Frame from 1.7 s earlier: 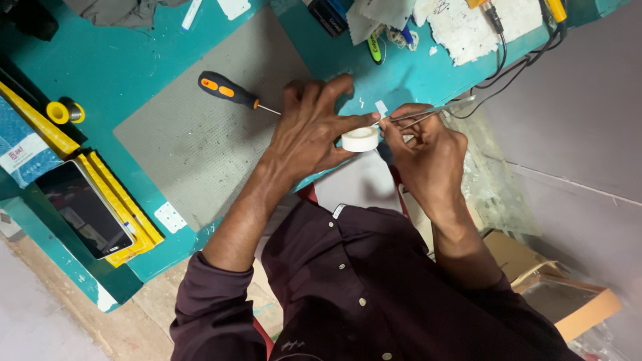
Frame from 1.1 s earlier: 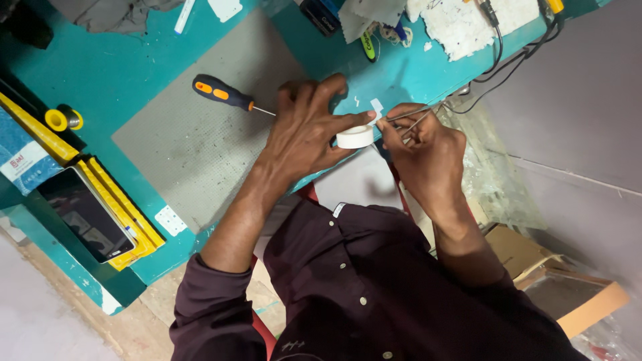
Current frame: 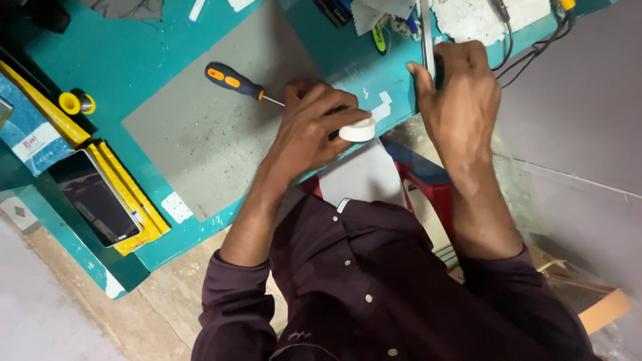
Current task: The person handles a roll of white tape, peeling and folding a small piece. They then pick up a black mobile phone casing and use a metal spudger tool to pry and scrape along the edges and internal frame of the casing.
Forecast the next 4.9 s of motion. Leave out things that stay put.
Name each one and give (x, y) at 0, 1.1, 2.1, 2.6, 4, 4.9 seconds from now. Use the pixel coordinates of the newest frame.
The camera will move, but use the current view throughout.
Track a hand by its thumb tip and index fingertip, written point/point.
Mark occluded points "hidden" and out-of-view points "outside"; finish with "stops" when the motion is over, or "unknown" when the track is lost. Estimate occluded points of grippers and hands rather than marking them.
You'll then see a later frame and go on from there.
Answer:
white tape roll: (357, 129) (347, 125) (311, 177) (290, 199) (259, 213) (264, 205)
metal tweezers: (426, 38) (409, 47) stops
left hand: (357, 138)/(366, 118) (350, 131)/(358, 114) (333, 179)/(323, 166) (312, 190)/(301, 195) (278, 207)/(274, 209) (278, 200)/(278, 203)
right hand: (413, 67)/(438, 49) (387, 118)/(382, 107) (343, 181)/(346, 177) (332, 193)/(338, 192) (322, 208)/(324, 210) (304, 206)/(295, 211)

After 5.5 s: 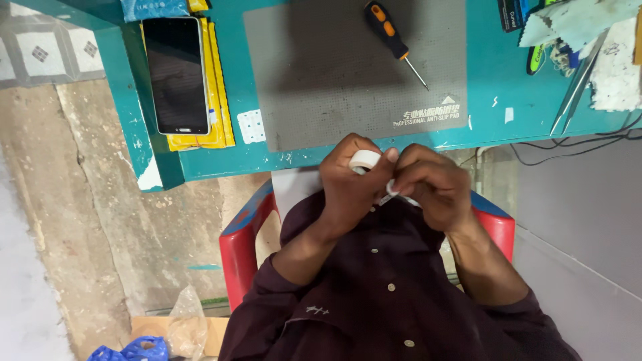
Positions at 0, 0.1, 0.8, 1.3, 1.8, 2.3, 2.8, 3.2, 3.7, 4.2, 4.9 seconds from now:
white tape roll: (364, 160) (360, 162) (321, 93) (349, 138) (361, 158) (387, 170) (397, 157) (397, 153) (392, 144) (404, 124) (402, 129)
long strip of white tape: (390, 188) (383, 192) (377, 345) (404, 157) (482, 115) (535, 92) (529, 96) (526, 87) (521, 90) (523, 89) (550, 101)
left hand: (394, 155)/(379, 163) (391, 154)/(376, 163) (343, 83)/(334, 101) (349, 115)/(358, 127) (354, 152)/(362, 151) (415, 195)/(389, 164) (407, 164)/(400, 146) (408, 159)/(402, 141) (406, 162)/(404, 140) (396, 126)/(415, 115) (405, 132)/(406, 114)
right hand: (397, 185)/(396, 186) (394, 189)/(390, 188) (395, 214)/(395, 229) (439, 145)/(424, 150) (503, 129)/(502, 123) (530, 110)/(537, 109) (525, 114)/(530, 121) (519, 117)/(518, 117) (533, 116)/(526, 111) (535, 113)/(532, 107) (552, 108)/(561, 103)

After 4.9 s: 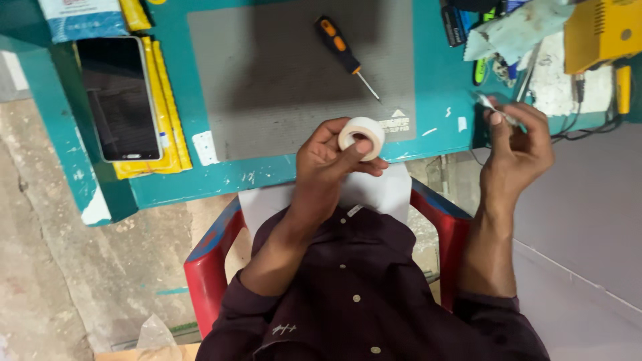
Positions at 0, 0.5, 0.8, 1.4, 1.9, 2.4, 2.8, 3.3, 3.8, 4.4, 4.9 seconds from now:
white tape roll: (361, 138) (361, 132) (377, 138) (399, 179) (410, 191) (420, 201) (429, 191) (439, 198) (435, 205) (432, 213) (420, 192)
long strip of white tape: (494, 108) (476, 106) (476, 112) stops
left hand: (363, 142)/(364, 123) (344, 129)/(377, 127) (359, 131)/(396, 145) (378, 175)/(399, 142) (387, 185)/(406, 169) (407, 207)/(416, 185) (419, 195)/(426, 170) (416, 193)/(433, 183) (417, 199)/(429, 193) (417, 206)/(423, 203) (408, 207)/(417, 189)
right hand: (495, 114)/(503, 109) (466, 128)/(470, 120) (416, 166)/(425, 142) (411, 197)/(404, 178) (427, 204)/(399, 192) (437, 209)/(414, 197) (448, 209)/(420, 204) (453, 212)/(428, 211) (450, 213)/(418, 205) (437, 218)/(417, 211) (413, 213)/(413, 199)

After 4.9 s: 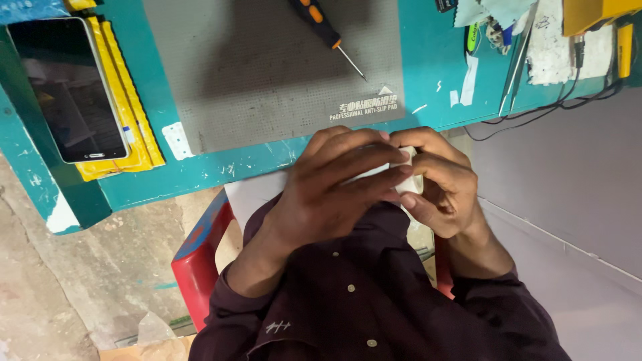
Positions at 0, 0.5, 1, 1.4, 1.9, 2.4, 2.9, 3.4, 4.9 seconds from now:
white tape roll: (409, 172) (411, 175) (415, 175) (415, 178) (418, 176) (424, 171) (412, 162) (413, 163) (392, 143)
left hand: (398, 190)/(407, 170) (392, 189)/(401, 174) (394, 193)/(405, 175) (396, 193)/(399, 174) (382, 190)/(375, 186) (367, 176)/(359, 182) (372, 176)/(379, 160) (407, 190)/(407, 161) (383, 151)/(382, 119)
right hand: (402, 194)/(402, 179) (403, 200)/(403, 182) (404, 200)/(407, 180) (403, 203)/(405, 185) (426, 202)/(412, 185) (441, 187)/(422, 191) (431, 182)/(398, 171) (423, 188)/(401, 171) (391, 176)/(395, 148)

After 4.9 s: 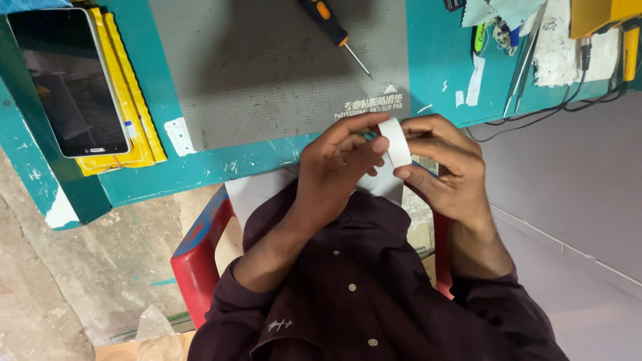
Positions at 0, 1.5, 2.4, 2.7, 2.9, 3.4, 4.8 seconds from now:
left hand: (386, 150)/(385, 118) (371, 128)/(398, 183) (399, 174)/(393, 120) (390, 163)/(390, 123) (389, 164)/(392, 127) (402, 163)/(379, 150) (377, 144)/(375, 130)
right hand: (393, 175)/(397, 147) (408, 172)/(403, 159) (425, 156)/(408, 150) (413, 167)/(404, 149) (415, 160)/(404, 148) (420, 162)/(396, 151) (403, 161)/(383, 148)

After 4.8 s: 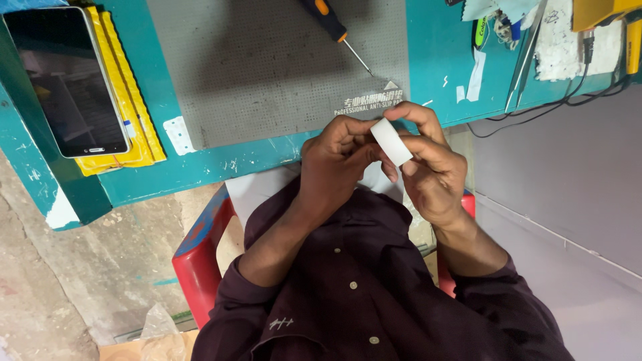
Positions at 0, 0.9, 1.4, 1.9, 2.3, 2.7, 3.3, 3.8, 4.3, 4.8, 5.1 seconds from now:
white tape roll: (391, 141) (388, 148) (384, 149) (383, 149) (387, 151) (384, 151) (381, 151) (377, 150) (378, 145) (351, 139) (355, 146)
left hand: (380, 142)/(378, 128) (379, 143)/(376, 134) (378, 142)/(373, 135) (379, 142)/(370, 136) (379, 142)/(370, 137) (378, 141)/(368, 137) (374, 138)/(365, 135) (372, 136)/(363, 133) (362, 146)/(370, 128) (352, 161)/(343, 110) (358, 169)/(337, 123)
right hand: (405, 159)/(386, 146) (408, 170)/(382, 150) (398, 159)/(380, 147) (399, 174)/(378, 147) (395, 162)/(380, 147) (396, 174)/(380, 149) (390, 167)/(377, 152) (389, 166)/(375, 151) (397, 163)/(381, 147) (372, 161)/(379, 133) (375, 152)/(385, 139)

